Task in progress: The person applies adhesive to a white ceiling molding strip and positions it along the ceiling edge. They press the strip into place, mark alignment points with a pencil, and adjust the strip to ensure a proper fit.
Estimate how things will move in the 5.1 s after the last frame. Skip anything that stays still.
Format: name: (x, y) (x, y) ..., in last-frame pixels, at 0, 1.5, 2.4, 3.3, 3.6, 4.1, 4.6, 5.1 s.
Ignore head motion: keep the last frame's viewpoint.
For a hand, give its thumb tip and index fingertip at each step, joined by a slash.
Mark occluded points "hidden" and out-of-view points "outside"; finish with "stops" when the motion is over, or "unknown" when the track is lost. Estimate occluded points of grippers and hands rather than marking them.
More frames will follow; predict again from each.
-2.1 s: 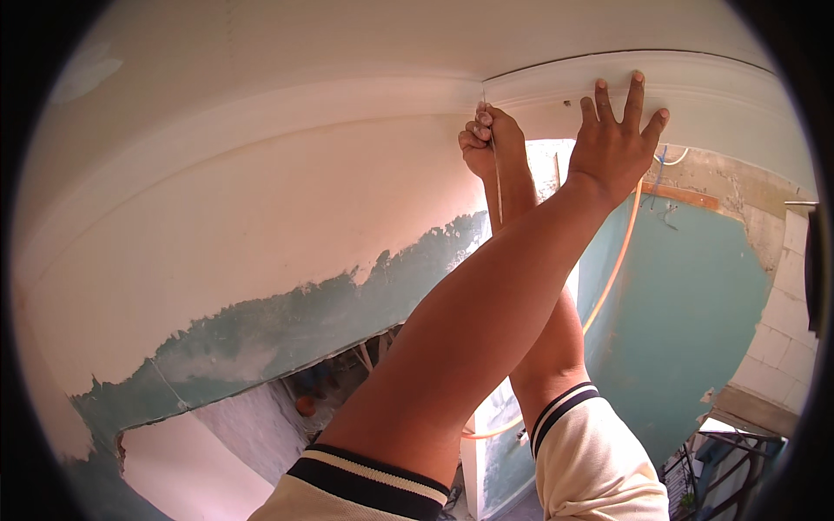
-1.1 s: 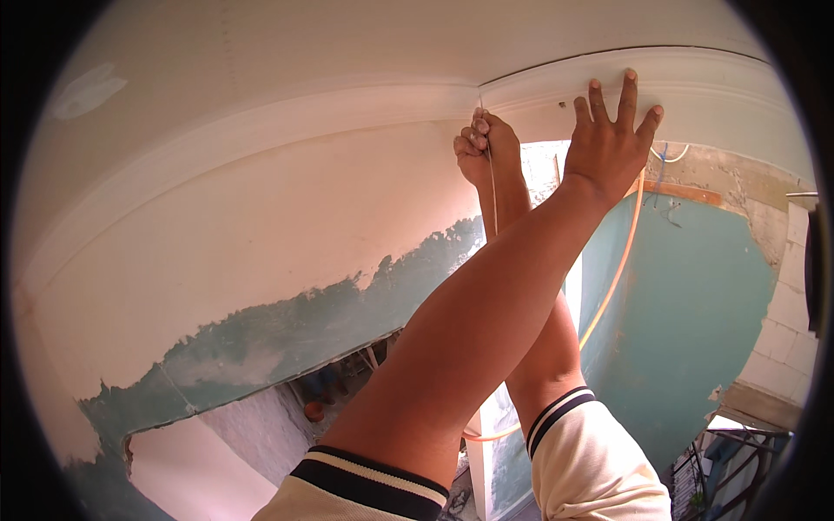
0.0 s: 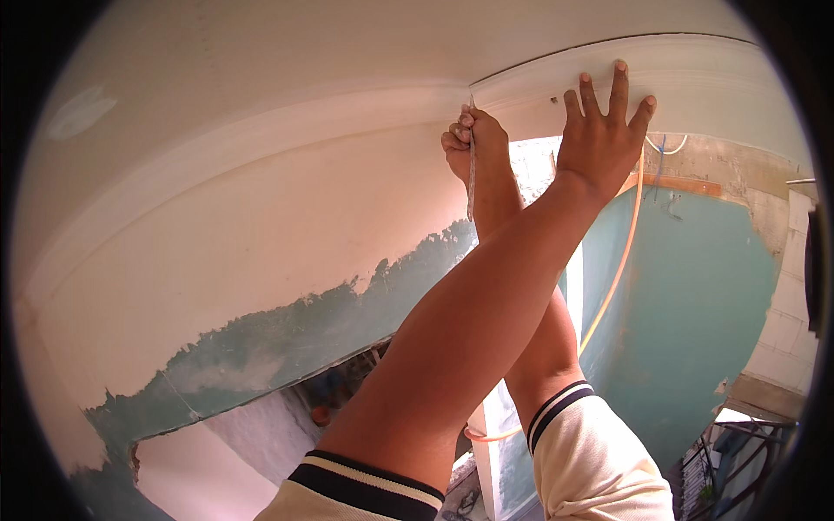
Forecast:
white ceiling molding strip: (717, 65) (730, 67) (731, 67) (730, 67) (737, 68) (727, 66) (728, 66) (735, 67)
thin metal saw blade: (472, 156) (467, 147) (453, 144) (464, 152) (463, 128) (456, 159) (458, 137) (438, 112)
right hand: (466, 111)/(465, 107) (463, 105)/(464, 104) (458, 106)/(457, 104) (463, 108)/(461, 104) (457, 104)/(458, 104) (465, 112)/(458, 108) (461, 101)/(462, 98) (456, 98)/(455, 92)

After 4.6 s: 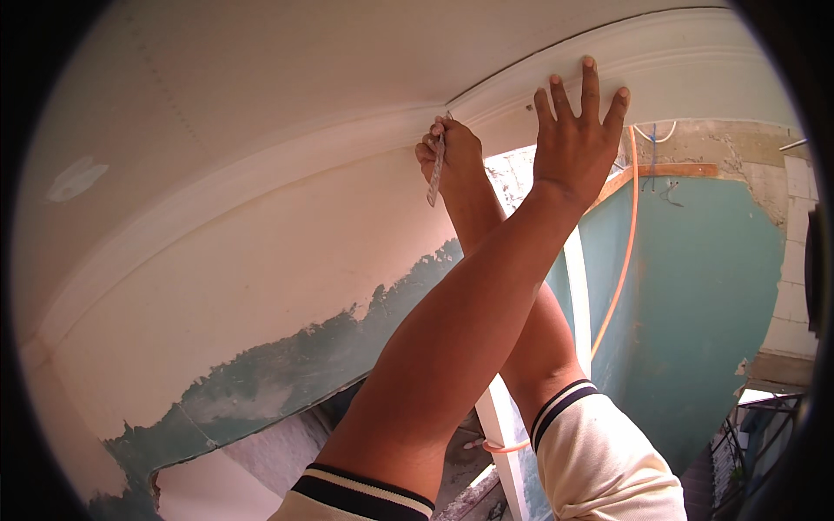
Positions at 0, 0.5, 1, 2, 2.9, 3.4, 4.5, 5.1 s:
white ceiling molding strip: (697, 39) (705, 38) (712, 37) (702, 39) (699, 40) (694, 36) (695, 44) (675, 46)
thin metal saw blade: (439, 156) (417, 135) (428, 129) (453, 159) (439, 195) (438, 197) (469, 168) (481, 185)
left hand: (591, 125)/(618, 92) (588, 125)/(618, 92) (589, 124)/(618, 91) (591, 125)/(614, 91) (593, 125)/(617, 92) (592, 124)/(617, 89) (598, 133)/(620, 96) (613, 125)/(620, 89)
right hand: (439, 121)/(438, 118) (433, 118)/(431, 112) (432, 115)/(431, 114) (443, 120)/(444, 121) (443, 137)/(440, 139) (432, 127)/(430, 133) (449, 127)/(449, 129) (454, 134)/(454, 137)

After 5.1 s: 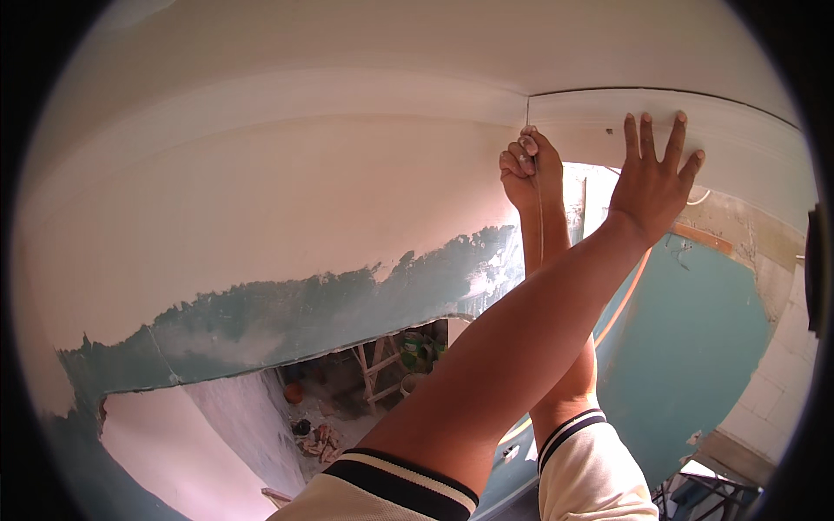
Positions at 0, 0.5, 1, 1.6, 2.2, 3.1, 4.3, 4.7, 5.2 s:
white ceiling molding strip: (756, 138) (754, 132) (751, 130) (773, 142) (785, 143) (786, 146) (780, 146) stops
thin metal saw blade: (538, 185) (549, 170) (539, 183) (516, 157) (482, 104) (490, 93) (501, 171) (511, 172) (514, 183)
left hand: (680, 178)/(697, 151) (680, 179)/(695, 152) (682, 179)/(696, 150) (671, 176)/(695, 151) (656, 171)/(692, 150) (656, 170)/(693, 150) (661, 173)/(694, 152) stops
right hand: (529, 127)/(529, 129) (529, 115)/(531, 118) (527, 112)/(530, 116) (521, 110)/(524, 110) (508, 96)/(508, 92) (510, 89)/(508, 88) (521, 122)/(518, 122) (524, 124)/(521, 123) (525, 117)/(518, 123)

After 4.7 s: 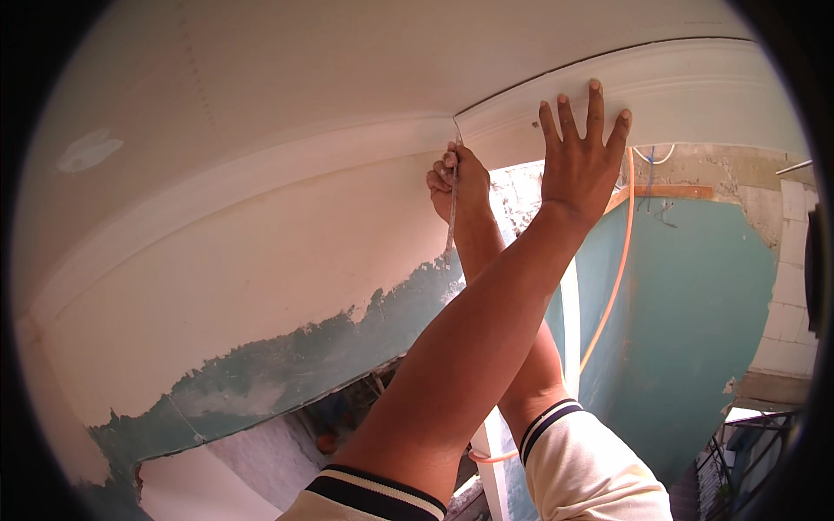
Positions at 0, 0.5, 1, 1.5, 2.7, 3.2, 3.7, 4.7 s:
white ceiling molding strip: (706, 69) (704, 70) (706, 71) (709, 74) (677, 74) (698, 75) (690, 64) (725, 72)
thin metal saw blade: (455, 193) (457, 203) (601, 329) hidden hidden hidden hidden hidden
left hand: (595, 145)/(620, 114) (597, 146)/(620, 113) (603, 145)/(624, 111) (614, 142)/(628, 107) (567, 78)/(497, 106) (562, 77)/(495, 109) (551, 69)/(497, 108) (667, 65)/(566, 84)
right hand: (455, 144)/(451, 145) (452, 138)/(446, 146) (592, 298)/(588, 303) unknown

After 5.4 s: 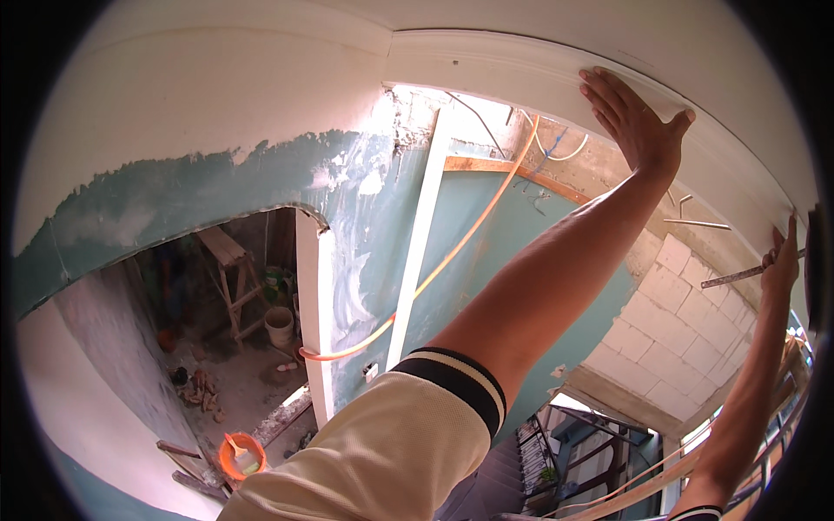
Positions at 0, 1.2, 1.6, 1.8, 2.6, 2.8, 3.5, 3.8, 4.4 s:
white ceiling molding strip: (678, 130) (750, 186) (755, 187) (757, 189) (758, 187) (745, 174) (702, 138) (696, 136) (705, 152)
thin metal saw blade: (756, 271) hidden hidden hidden (811, 287) (804, 286) (774, 282) (784, 283) (768, 280)
left hand: (680, 119)/(594, 72) (629, 82)/(537, 54) (623, 79)/(542, 54) (623, 79)/(546, 55) (631, 83)/(534, 47) (651, 89)/(548, 52) (657, 103)/(578, 60) (611, 84)/(552, 61) (570, 60)/(516, 50)

